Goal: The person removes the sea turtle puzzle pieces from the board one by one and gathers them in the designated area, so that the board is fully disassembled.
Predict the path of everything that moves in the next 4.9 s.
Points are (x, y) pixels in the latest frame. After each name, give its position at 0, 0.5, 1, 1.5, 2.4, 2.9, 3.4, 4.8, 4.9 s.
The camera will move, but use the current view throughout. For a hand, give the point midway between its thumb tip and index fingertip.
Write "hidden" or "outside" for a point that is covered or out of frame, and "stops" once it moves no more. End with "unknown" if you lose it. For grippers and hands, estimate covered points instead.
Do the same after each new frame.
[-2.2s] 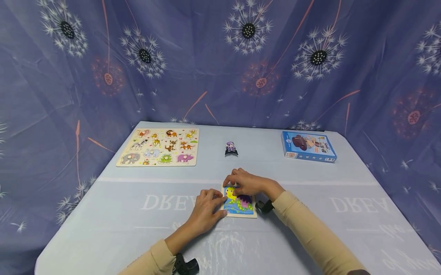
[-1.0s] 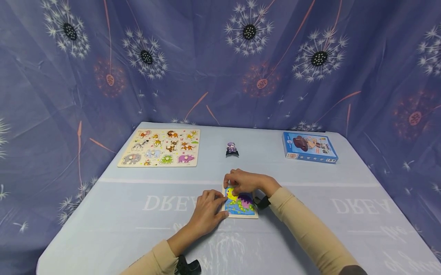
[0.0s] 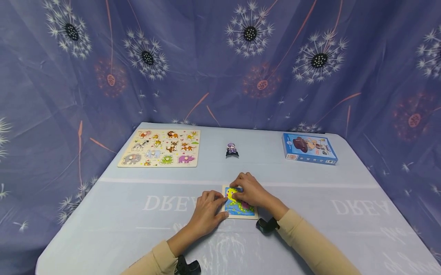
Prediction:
blue and yellow turtle puzzle corner piece: (230, 192) (230, 192) (230, 192) (231, 191) (230, 191) (232, 189) (260, 188) (280, 190) (280, 190)
right hand: (231, 193) (231, 194) (231, 193) (231, 194) (230, 192) (234, 190) (263, 191) (269, 193) (262, 192)

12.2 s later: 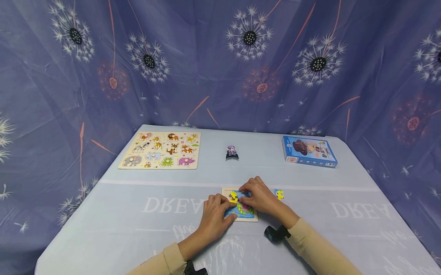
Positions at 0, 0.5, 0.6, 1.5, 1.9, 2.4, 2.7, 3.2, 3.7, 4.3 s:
blue puzzle edge piece with yellow turtle face part: (238, 195) (266, 189) (273, 190) (292, 195) stops
left hand: (237, 212) (236, 212) (237, 212) (237, 212) (237, 212) (237, 212) (236, 212) (240, 212) (246, 212) (246, 213)
right hand: (240, 198) (270, 192) (278, 192) (297, 197) (294, 196) (261, 199) (251, 199) stops

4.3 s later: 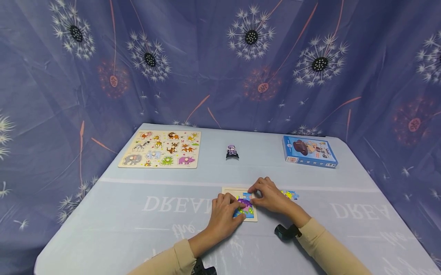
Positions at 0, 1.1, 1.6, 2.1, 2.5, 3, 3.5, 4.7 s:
blue and purple turtle puzzle corner piece: (248, 196) (270, 190) (300, 195) (305, 196) stops
left hand: (246, 213) (246, 213) (246, 213) (246, 213) (246, 213) (246, 213) (228, 205) (226, 203)
right hand: (250, 199) (273, 194) (305, 197) (311, 199) (311, 199) (307, 195) (273, 202) (232, 205)

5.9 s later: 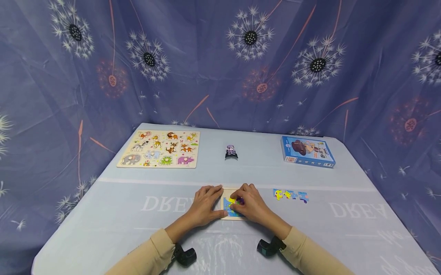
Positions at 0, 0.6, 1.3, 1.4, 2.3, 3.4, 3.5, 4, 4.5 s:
blue puzzle edge piece with yellow turtle neck: (229, 202) (229, 202) (228, 203) (228, 203) (232, 201) (282, 204) stops
right hand: (231, 205) (231, 204) (230, 205) (230, 205) (235, 204) (287, 208) (286, 208) (286, 208) (268, 207)

